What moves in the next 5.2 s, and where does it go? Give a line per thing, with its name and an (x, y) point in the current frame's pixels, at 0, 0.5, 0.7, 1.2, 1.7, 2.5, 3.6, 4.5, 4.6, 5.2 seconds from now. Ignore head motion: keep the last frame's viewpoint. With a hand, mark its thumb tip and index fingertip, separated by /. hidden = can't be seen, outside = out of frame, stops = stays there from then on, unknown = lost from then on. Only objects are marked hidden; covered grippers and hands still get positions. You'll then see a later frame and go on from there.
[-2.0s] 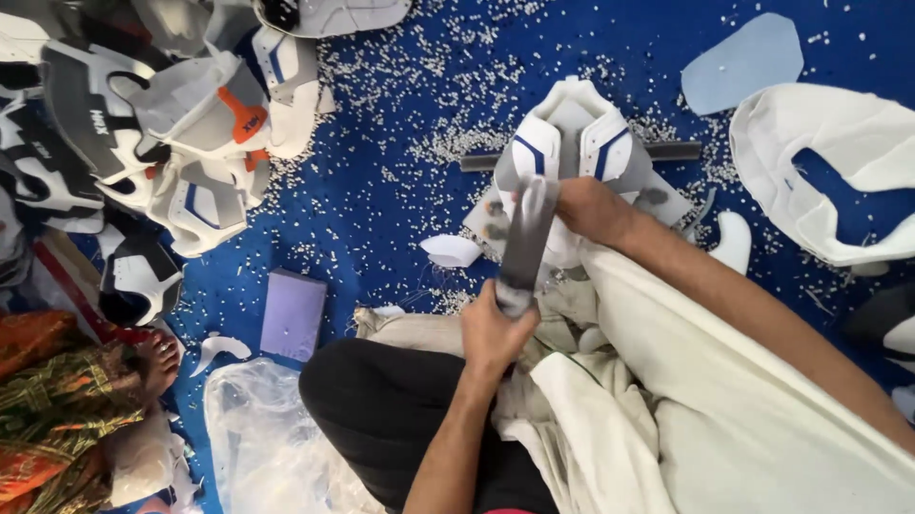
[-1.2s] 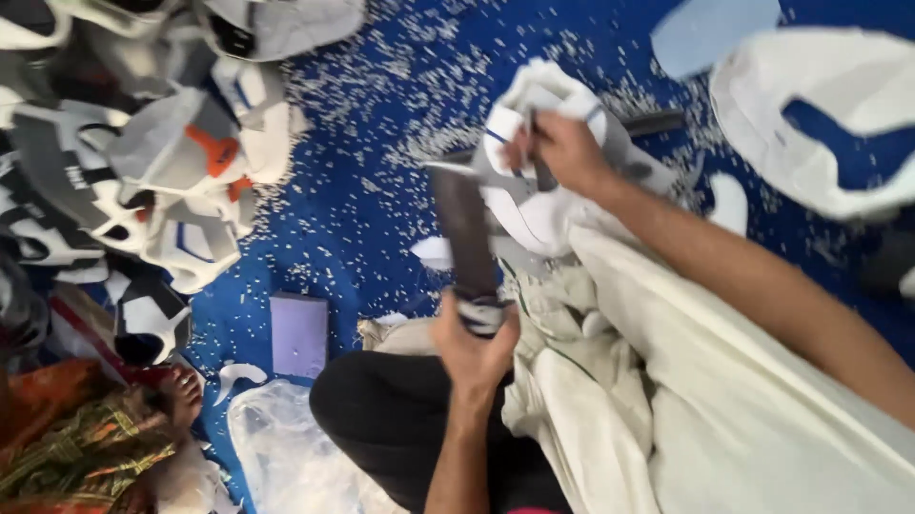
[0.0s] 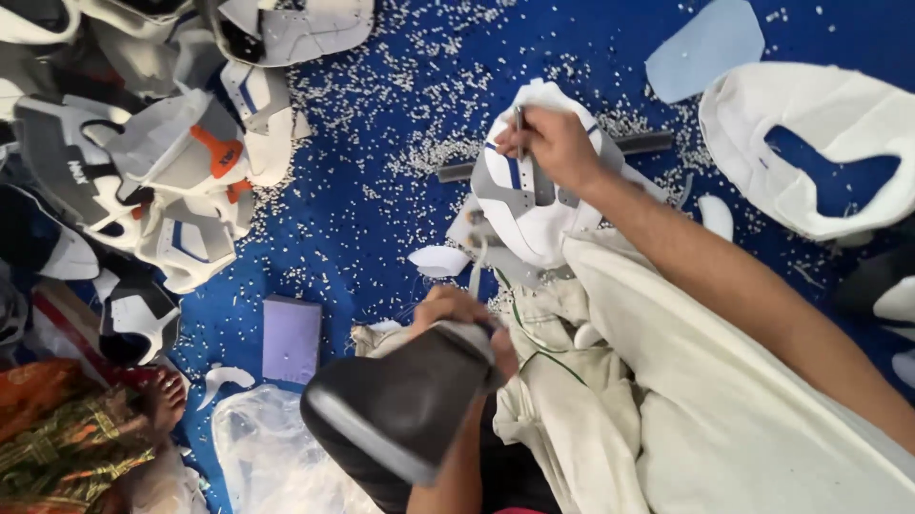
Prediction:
flat metal striking bar with wrapped handle: (412, 397) (397, 460) (510, 204) (437, 379) stops
small metal hole punch: (519, 133) (526, 107) (584, 106) (730, 103) (875, 67) (591, 204) (521, 191) (583, 169) (590, 167) (568, 168)
white and grey shoe upper with blue stripes: (815, 147) (815, 147) (815, 147) (815, 147) (776, 133) (525, 273) (545, 284) (518, 247) (509, 205) (522, 179)
left hand: (508, 316)/(472, 309) (489, 375)/(455, 356) (518, 275)/(490, 263) (484, 254)/(454, 240) (325, 96)/(322, 72) (468, 220)/(453, 199) (509, 205)/(500, 188) (491, 225)/(487, 207) (487, 188)/(485, 159) (519, 267)/(533, 233)
right hand: (514, 135)/(506, 137) (514, 108)/(515, 115) (508, 150)/(505, 137) (721, 114)/(720, 94) (833, 83)/(852, 65) (558, 228)/(550, 180) (525, 183)/(512, 177) (573, 225)/(559, 198) (572, 182)/(558, 153) (593, 226)/(557, 197)

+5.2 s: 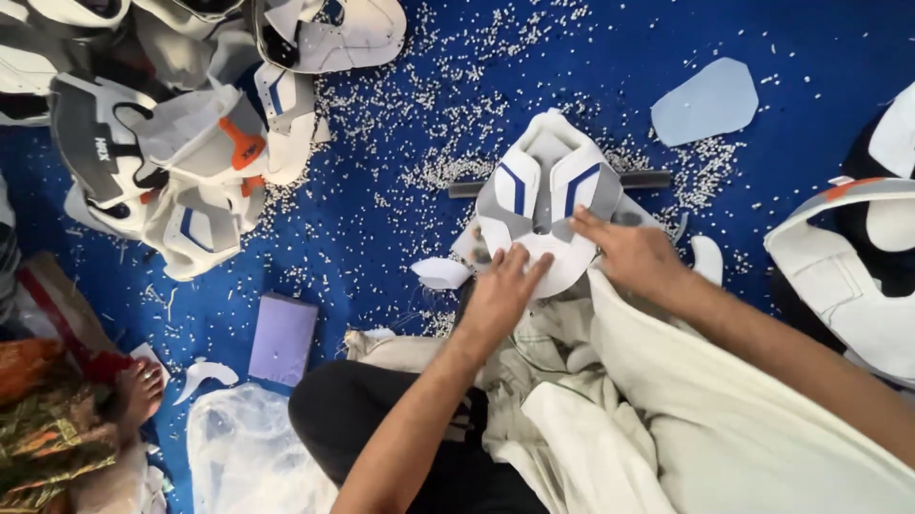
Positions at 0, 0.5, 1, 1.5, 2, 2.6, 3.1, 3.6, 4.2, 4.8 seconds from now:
flat metal striking bar with wrapped handle: (460, 400) (505, 345) (498, 353) (568, 319) (482, 296) (539, 260) (519, 263) (509, 247) (511, 278) (478, 276)
small metal hole punch: (588, 199) (572, 198) (558, 211) (564, 242) (563, 196) (569, 186) (567, 176) (573, 157) (581, 150) (580, 146)
white and grey shoe upper with blue stripes: (549, 203) (554, 212) (555, 205) (567, 207) (557, 203) (556, 204) (555, 205) (555, 202) (551, 212) (550, 210)
left hand: (524, 288)/(542, 257) (506, 359)/(493, 310) (496, 406)/(457, 352) (551, 346)/(522, 324) (517, 368)/(467, 348) (539, 342)/(505, 327) (533, 335)/(501, 324) (529, 323)/(495, 308) (542, 343)/(500, 317) (508, 335)/(483, 325)
right hand: (601, 257)/(570, 225) (561, 212)/(562, 209) (556, 223)/(554, 224) (562, 241)/(545, 219) (559, 204)/(552, 206) (561, 193)/(554, 194) (559, 183)/(554, 187) (566, 164)/(557, 167) (577, 142)/(571, 149) (569, 148)/(560, 151)

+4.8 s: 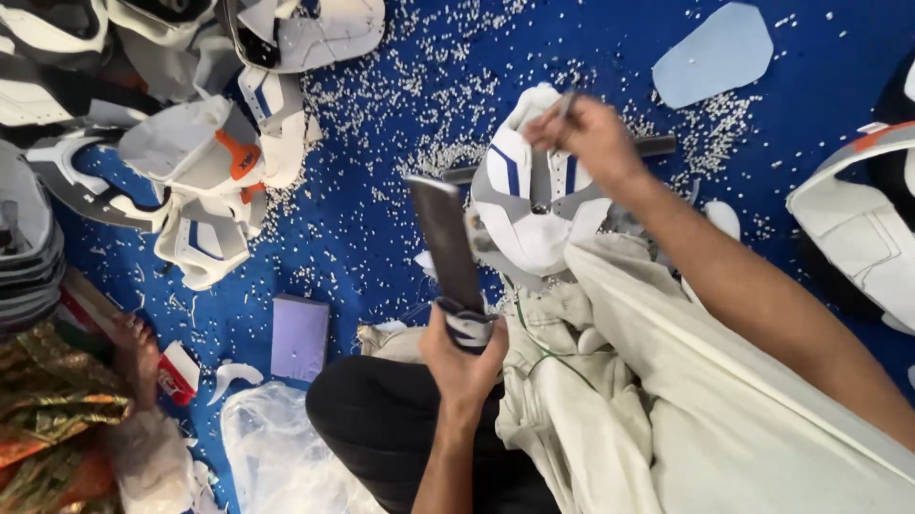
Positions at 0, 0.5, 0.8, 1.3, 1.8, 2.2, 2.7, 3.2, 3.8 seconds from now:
flat metal striking bar with wrapped handle: (450, 260) (443, 428) (461, 268) (475, 250) (473, 245) (483, 238) (491, 231) (488, 229) (475, 345)
small metal hole punch: (565, 113) (512, 193) (523, 164) (533, 163) (531, 156) (516, 168) (527, 138) (525, 146) (736, 88)
white and grey shoe upper with blue stripes: (538, 183) (543, 177) (545, 171) (551, 175) (552, 174) (547, 181) (548, 179) (548, 178) (572, 128)
left hand: (502, 316)/(476, 308) (503, 353)/(473, 340) (516, 326)/(474, 310) (518, 314)/(486, 304) (519, 307)/(490, 297) (511, 296)/(484, 287) (515, 288)/(485, 274) (507, 300)/(479, 280) (523, 130)/(489, 115)
right hand: (554, 116)/(544, 120) (516, 204)/(500, 199) (516, 176)/(511, 176) (520, 172)/(512, 172) (521, 161)/(514, 159) (519, 162)/(503, 162) (523, 141)/(511, 141) (524, 142)/(516, 130) (708, 89)/(697, 72)

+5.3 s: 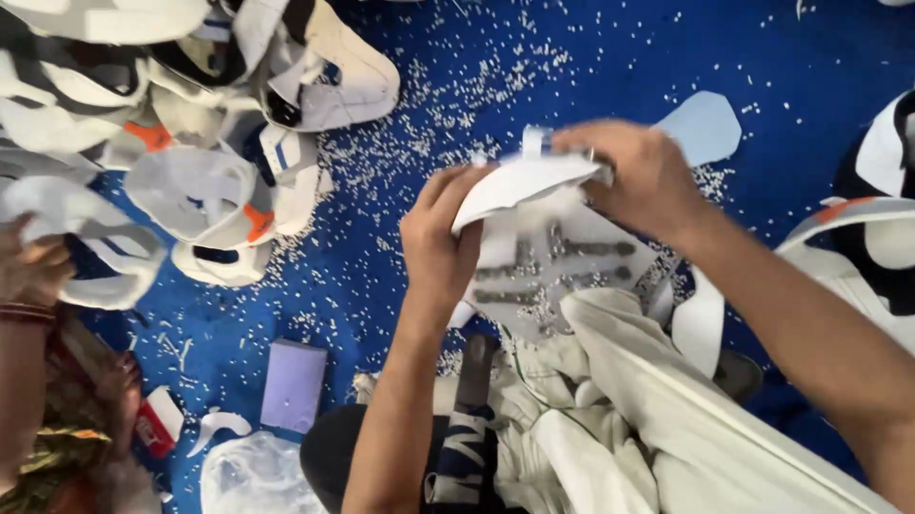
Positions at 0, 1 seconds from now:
small metal hole punch: (600, 171) (558, 228)
white and grey shoe upper with blue stripes: (529, 193) (530, 246)
left hand: (476, 212)/(488, 175) (502, 397)/(489, 344)
right hand: (569, 181)/(555, 144) (556, 235)/(546, 230)

